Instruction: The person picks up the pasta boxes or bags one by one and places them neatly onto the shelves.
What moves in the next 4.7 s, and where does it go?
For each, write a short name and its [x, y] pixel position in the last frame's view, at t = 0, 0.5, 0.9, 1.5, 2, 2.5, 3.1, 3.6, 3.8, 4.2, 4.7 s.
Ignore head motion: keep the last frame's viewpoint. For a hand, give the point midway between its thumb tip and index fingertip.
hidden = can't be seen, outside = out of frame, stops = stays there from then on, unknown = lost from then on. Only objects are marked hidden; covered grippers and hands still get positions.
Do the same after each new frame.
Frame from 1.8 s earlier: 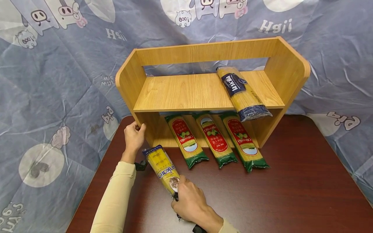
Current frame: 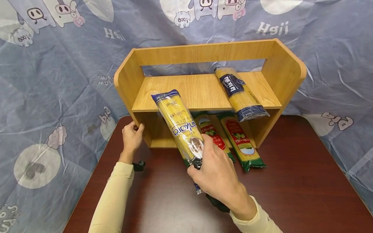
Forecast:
yellow Ankara spaghetti bag: [189, 138] [192, 119] [193, 108] [187, 99] [185, 94] stops
right hand: [201, 152] [202, 133] [202, 123] [196, 113] [192, 106] [190, 100] [189, 97] [189, 99] [189, 100] [188, 97] [191, 93]

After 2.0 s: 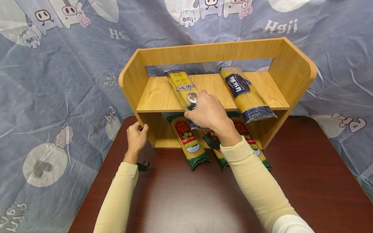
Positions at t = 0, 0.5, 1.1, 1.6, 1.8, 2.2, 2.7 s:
right hand: [197, 107] [195, 100] [194, 98] [194, 99] [193, 100] [193, 98] [196, 93]

